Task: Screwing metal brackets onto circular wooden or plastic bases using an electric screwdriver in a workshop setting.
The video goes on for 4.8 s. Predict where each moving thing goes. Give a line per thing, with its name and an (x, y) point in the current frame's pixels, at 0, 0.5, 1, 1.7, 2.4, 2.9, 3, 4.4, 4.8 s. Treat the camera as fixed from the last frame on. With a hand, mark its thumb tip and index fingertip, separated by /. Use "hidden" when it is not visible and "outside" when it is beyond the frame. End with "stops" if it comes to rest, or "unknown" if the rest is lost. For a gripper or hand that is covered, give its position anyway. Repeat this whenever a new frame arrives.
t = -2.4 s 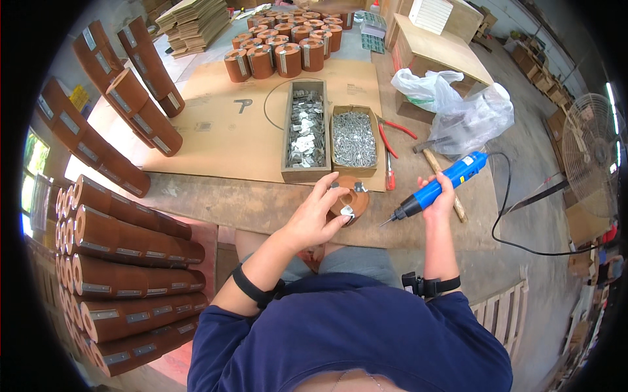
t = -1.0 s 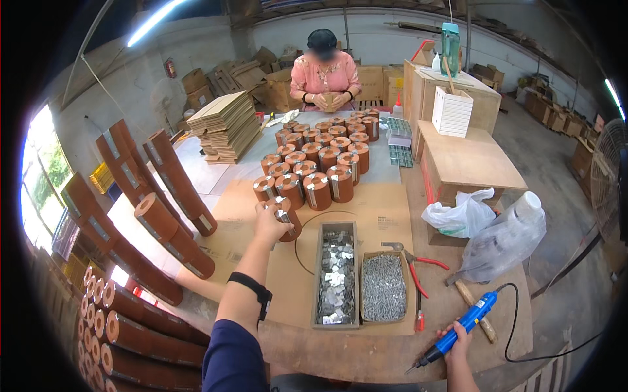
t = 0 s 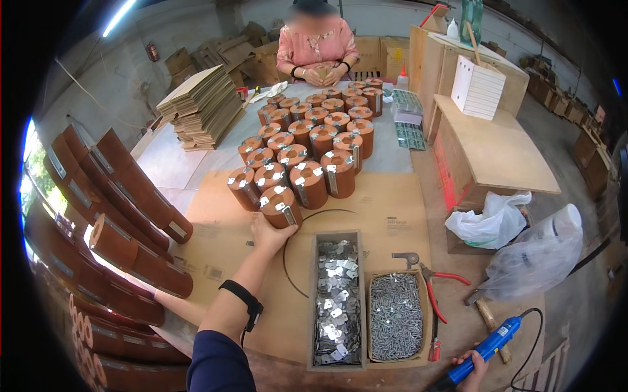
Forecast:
blue electric screwdriver: (481, 357) (483, 354) (482, 351) (481, 342) (492, 330) (468, 340) (469, 341) (461, 339) (473, 347)
brown cylindrical base: (281, 208) (291, 192) (306, 165) (305, 171) stops
brown cylindrical base: (114, 242) (114, 242) (114, 242) (114, 242) (105, 229) (122, 235) (167, 276) (348, 379) (368, 374)
brown cylindrical base: (271, 180) (273, 173) (277, 162) stops
brown cylindrical base: (308, 184) (318, 180) (335, 162) stops
brown cylindrical base: (339, 173) (349, 174) (361, 176) stops
left hand: (298, 229)/(271, 209) (311, 212)/(264, 196) (320, 186)/(272, 178) (261, 191)/(248, 189) (115, 216)/(98, 211) (126, 245)/(109, 238) (185, 317)/(156, 294) outside/(350, 376) outside/(358, 372)
right hand: (473, 353)/(473, 348) (474, 355)/(476, 347) (471, 355)/(476, 347) (470, 348)/(473, 341) (471, 340)/(469, 341) (470, 334)/(470, 332) (471, 333)/(470, 333) (457, 334)/(456, 333) (473, 337)/(469, 338)

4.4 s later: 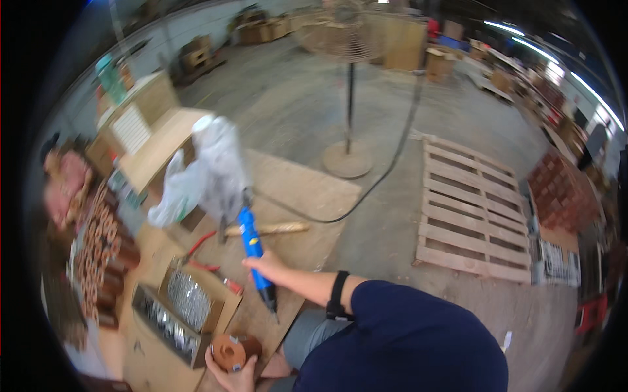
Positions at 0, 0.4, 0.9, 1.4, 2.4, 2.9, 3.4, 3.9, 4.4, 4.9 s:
blue electric screwdriver: (256, 257) (270, 251) stops
brown cylindrical base: (235, 352) (241, 339) (242, 338) (237, 341) (234, 343) (228, 347) stops
small metal bracket: hidden hidden hidden hidden hidden hidden hidden (182, 330) (219, 331) (226, 327)
left hand: (254, 358)/(215, 347) (258, 350)/(217, 341) (259, 349)/(222, 343) (258, 356)/(215, 344) (259, 363)/(218, 351) (249, 357)/(205, 350) (177, 329)/(172, 325) (184, 331)/(176, 331) (212, 329)/(212, 331) (219, 324)/(218, 327)
right hand: (244, 259)/(250, 258) (257, 248)/(262, 250) stops

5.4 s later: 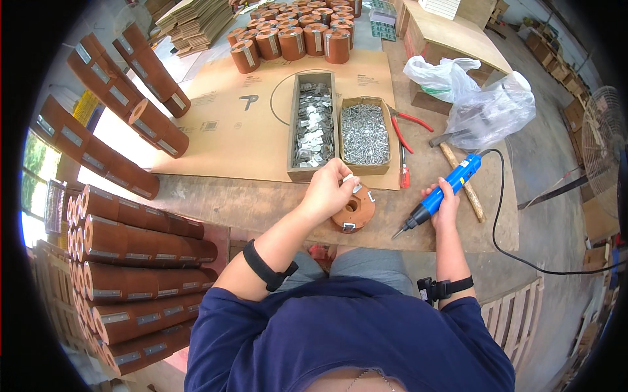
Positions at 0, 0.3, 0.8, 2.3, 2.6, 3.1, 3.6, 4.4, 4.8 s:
small metal bracket: (347, 178) (346, 180) (333, 183) (351, 225) stops
left hand: (354, 178)/(345, 178) (357, 180)/(347, 177) (334, 185)/(332, 192) (351, 235)/(350, 215) (352, 234)/(352, 215) (352, 235)/(350, 219) (351, 235)/(349, 219) (361, 153)/(359, 142) (360, 150)/(357, 144)

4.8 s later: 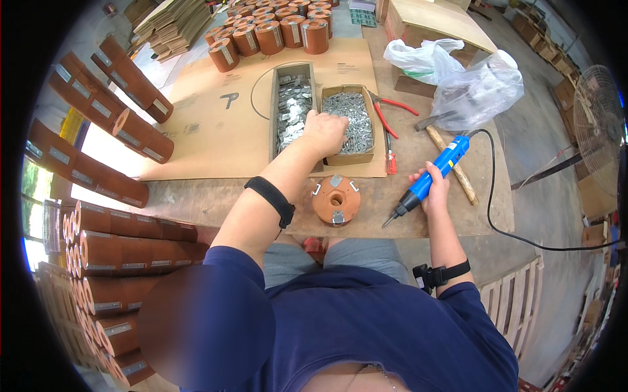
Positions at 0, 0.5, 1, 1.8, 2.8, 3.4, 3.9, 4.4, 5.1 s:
blue electric screwdriver: (432, 176) (432, 176) (476, 161) (473, 196) (402, 131) (392, 118) (387, 115) (376, 116) (443, 137)
small silver screw: (346, 122) (343, 114) (334, 211) (352, 217) (348, 204) (341, 211) stops
left hand: (343, 139)/(339, 133) (342, 120)/(343, 113) (313, 217)/(320, 207) (336, 231)/(338, 228) (336, 223)/(341, 208) (354, 222)/(340, 203) (355, 221)/(339, 208) (355, 220)/(339, 207) (340, 226)/(337, 204)
right hand: (429, 162)/(428, 166) (428, 162)/(427, 166) (493, 148)/(481, 120) (450, 209)/(476, 125) (333, 178)/(354, 124) (332, 164)/(347, 119) (332, 163)/(346, 121) (324, 168)/(337, 124) (428, 132)/(433, 108)

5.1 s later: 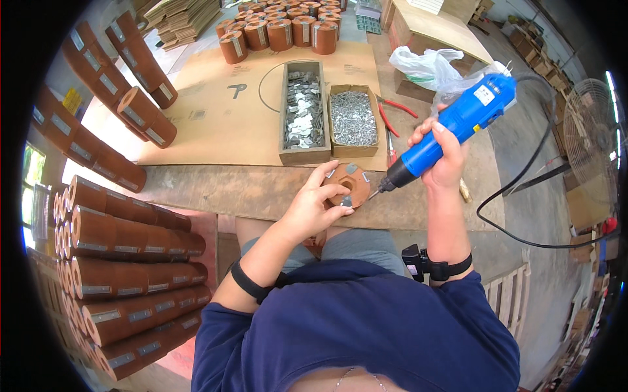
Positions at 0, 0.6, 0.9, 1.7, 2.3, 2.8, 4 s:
blue electric screwdriver: (449, 131) (421, 171) (421, 167) (420, 168) (427, 177) stops
brown cylindrical base: (346, 186) (348, 195) (344, 185) (345, 181) (347, 174) stops
small metal bracket: (351, 169) (351, 169) (351, 169) (351, 169) (351, 169) hidden (349, 194)
small metal bracket: (346, 201) hidden hidden hidden (327, 167) stops
left hand: (347, 213)/(345, 192) (347, 204)/(344, 178) (332, 197)/(336, 178) (332, 196)/(334, 176) (330, 183)/(334, 167) (352, 202)/(359, 182) (354, 202)/(348, 179)
right hand: (437, 125)/(441, 106) (415, 159)/(415, 162) (414, 157)/(415, 162) (412, 158)/(414, 161) (424, 165)/(423, 168) stops

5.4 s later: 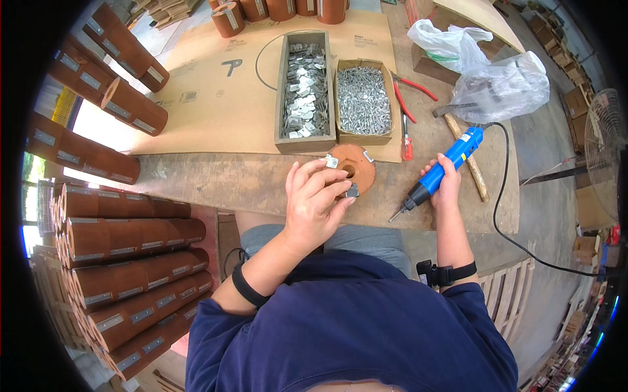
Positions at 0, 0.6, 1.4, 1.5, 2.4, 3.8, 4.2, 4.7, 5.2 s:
blue electric screwdriver: (443, 169) (441, 168) (439, 161) (438, 161) (437, 160) (526, 178) (523, 180) (535, 195) (498, 132)
small silver screw: hidden hidden hidden hidden (346, 114) (340, 214) (338, 217) (367, 223) (358, 187)
left hand: (346, 200)/(347, 186) (336, 197)/(343, 168) (342, 122)/(339, 116) (343, 119)/(340, 113) (346, 115)/(341, 112) (344, 220)/(347, 212) (337, 222)/(339, 216) (358, 228)/(361, 222) (349, 198)/(360, 184)
right hand: (442, 154)/(438, 157) (434, 156)/(435, 159) (432, 152)/(434, 155) (431, 151)/(433, 154) (430, 150)/(431, 153) (503, 188)/(509, 131) (498, 189)/(508, 135) (508, 202)/(526, 131) (404, 154)/(455, 86)

